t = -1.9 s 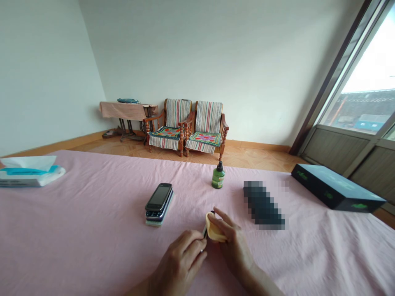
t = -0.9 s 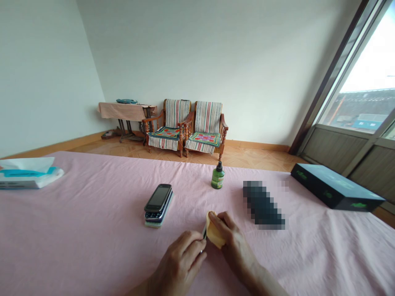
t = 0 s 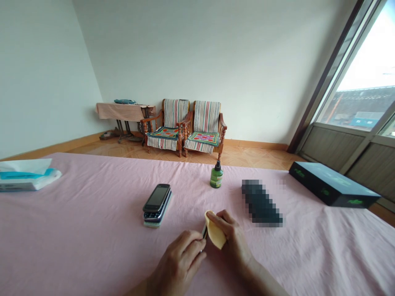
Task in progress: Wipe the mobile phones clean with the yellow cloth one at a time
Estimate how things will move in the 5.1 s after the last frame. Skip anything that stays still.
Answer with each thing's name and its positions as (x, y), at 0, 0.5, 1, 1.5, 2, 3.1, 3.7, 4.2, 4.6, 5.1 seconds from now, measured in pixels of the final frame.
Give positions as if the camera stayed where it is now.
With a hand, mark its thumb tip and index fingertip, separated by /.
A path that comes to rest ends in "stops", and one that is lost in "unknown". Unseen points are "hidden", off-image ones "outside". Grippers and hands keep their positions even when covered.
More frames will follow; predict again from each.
yellow cloth: (215, 233) (214, 245) (215, 248) (217, 239) (213, 263) (213, 245) (213, 250) (209, 232) (197, 233) (195, 235)
silver keypad phone: (205, 232) (207, 227) (206, 229) (205, 231) (207, 229) (199, 229) (200, 230) (198, 226) stops
left hand: (199, 251)/(212, 250) (201, 251)/(214, 250) (198, 250)/(210, 243) (199, 251)/(208, 251) (197, 251)/(200, 253) (191, 240)/(200, 239) (192, 243)/(203, 240) (194, 235)/(198, 230) (197, 231)/(199, 227) (196, 232)/(198, 229)
right hand: (212, 235)/(202, 220) (212, 238)/(202, 223) (209, 244)/(199, 229) (212, 241)/(204, 224) (203, 260)/(196, 244) (210, 243)/(202, 227) (208, 237)/(204, 233) (214, 241)/(205, 226) (206, 257)/(198, 233) (205, 257)/(193, 233)

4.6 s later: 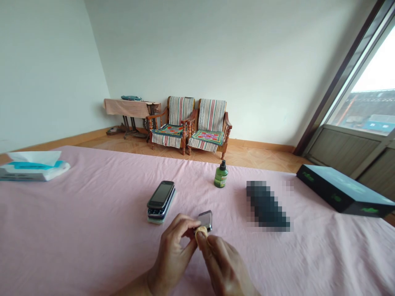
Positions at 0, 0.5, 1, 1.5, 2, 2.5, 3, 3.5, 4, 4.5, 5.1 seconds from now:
yellow cloth: (201, 233) (199, 234) (212, 230) (208, 232) (203, 236) (210, 238) (196, 239) (219, 227) (210, 239) (210, 229) (207, 222)
silver keypad phone: (203, 223) (202, 223) (200, 222) (201, 224) (201, 223) (201, 225) (202, 225) (209, 237) stops
left hand: (201, 230)/(203, 226) (199, 231)/(202, 228) (199, 232)/(202, 229) (201, 233)/(202, 230) (201, 234)/(203, 230) (200, 237)/(202, 233) (203, 237)/(204, 233) (202, 261)/(209, 260) (208, 262)/(203, 213) (208, 264)/(203, 215) (207, 268)/(205, 217)
right hand: (210, 257)/(202, 233) (208, 257)/(198, 233) (215, 249)/(204, 231) (214, 253)/(204, 234) (212, 254)/(199, 237) (218, 254)/(208, 239) (205, 259)/(192, 241) (224, 235)/(215, 230) (217, 243)/(209, 251) (214, 233)/(209, 242) (215, 230)/(209, 235)

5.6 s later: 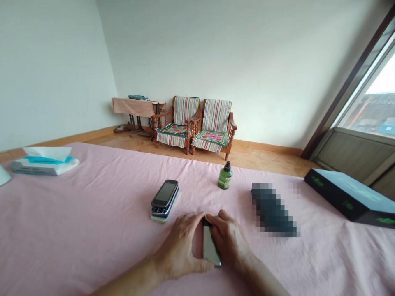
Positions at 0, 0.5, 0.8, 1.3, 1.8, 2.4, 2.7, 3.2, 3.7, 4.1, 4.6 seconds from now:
yellow cloth: (209, 222) (208, 221) (208, 222) (210, 222) (213, 221) (216, 232) (210, 226) (209, 237) (208, 252) (207, 246) (214, 222)
left hand: (210, 271)/(207, 214) (210, 270)/(206, 214) (209, 271)/(207, 215) (210, 270)/(208, 215) (209, 271)/(207, 215) (209, 271)/(206, 216) (209, 271)/(206, 216) (209, 277)/(208, 213) (208, 277)/(207, 213) (208, 277)/(208, 214) (214, 278)/(209, 215)
right hand: (217, 228)/(206, 227) (216, 228)/(205, 228) (216, 229)/(206, 229) (215, 229)/(204, 226) (219, 230)/(210, 224) (219, 236)/(212, 238) (216, 233)/(207, 234) (213, 226)/(205, 225) (217, 259)/(209, 270) (217, 257)/(209, 267) (219, 230)/(210, 224)

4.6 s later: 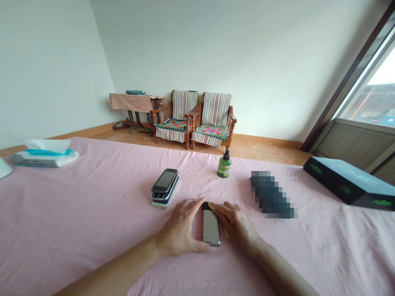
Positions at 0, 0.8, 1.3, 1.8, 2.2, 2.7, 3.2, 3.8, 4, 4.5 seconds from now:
yellow cloth: (212, 206) (212, 233) (215, 212) (209, 205) (209, 246) (231, 249) (238, 247) (234, 239) (218, 220) (214, 254)
silver keypad phone: (210, 224) (210, 223) (210, 225) (210, 225) (210, 225) (209, 223) (201, 223) (209, 236) stops
left hand: (212, 255)/(207, 200) (210, 254)/(208, 200) (212, 257)/(208, 200) (213, 256)/(207, 198) (210, 251)/(206, 199) (213, 248)/(217, 222) (201, 216)/(204, 216) (209, 262)/(213, 212) (205, 273)/(216, 209) (212, 269)/(216, 205)
right hand: (217, 213)/(208, 209) (222, 241)/(212, 248) (220, 221)/(212, 225) (217, 210)/(205, 209) (219, 256)/(211, 267) (223, 227)/(215, 230) (228, 221)/(219, 221) (229, 224)/(217, 219) (227, 231)/(214, 222) (224, 255)/(210, 256)

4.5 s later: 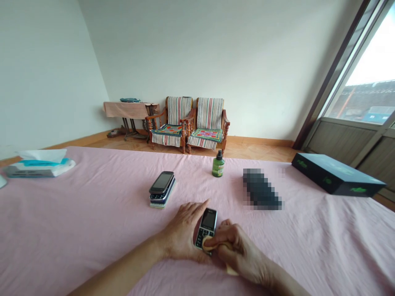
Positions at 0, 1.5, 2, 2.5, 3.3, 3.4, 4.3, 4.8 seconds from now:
yellow cloth: (210, 245) hidden (239, 238) (233, 228) (224, 214) (227, 218) (220, 239) (217, 222)
silver keypad phone: (206, 229) (241, 192) (243, 195) stops
black touchscreen phone: (162, 183) (162, 183) (162, 183) (163, 181) (202, 210) (204, 210) (210, 219) (211, 220)
left hand: (209, 261)/(211, 202) (245, 210)/(239, 175) (242, 205)/(237, 174) (175, 184)/(170, 170) (201, 216)/(204, 197) (205, 219)/(207, 200) (205, 244)/(214, 194) (212, 250)/(214, 200)

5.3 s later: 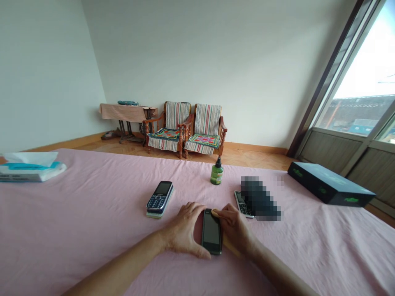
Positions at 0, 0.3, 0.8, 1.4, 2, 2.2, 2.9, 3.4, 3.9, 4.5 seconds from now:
yellow cloth: (217, 215) (215, 223) (210, 213) (225, 218) (210, 215) (210, 216) (208, 220) (206, 224) (207, 227) (207, 221)
left hand: (210, 260)/(211, 209) (211, 262)/(211, 210) (212, 262)/(210, 215) (212, 269)/(210, 213) (212, 267)/(210, 217) stops
right hand: (220, 218)/(212, 224) (222, 228)/(213, 232) (215, 216)/(206, 215) (230, 221)/(221, 219) (215, 216)/(208, 221) (213, 215)/(206, 219) (213, 215)/(204, 216) (214, 221)/(204, 224) (215, 223)/(203, 227) (217, 225)/(203, 227)

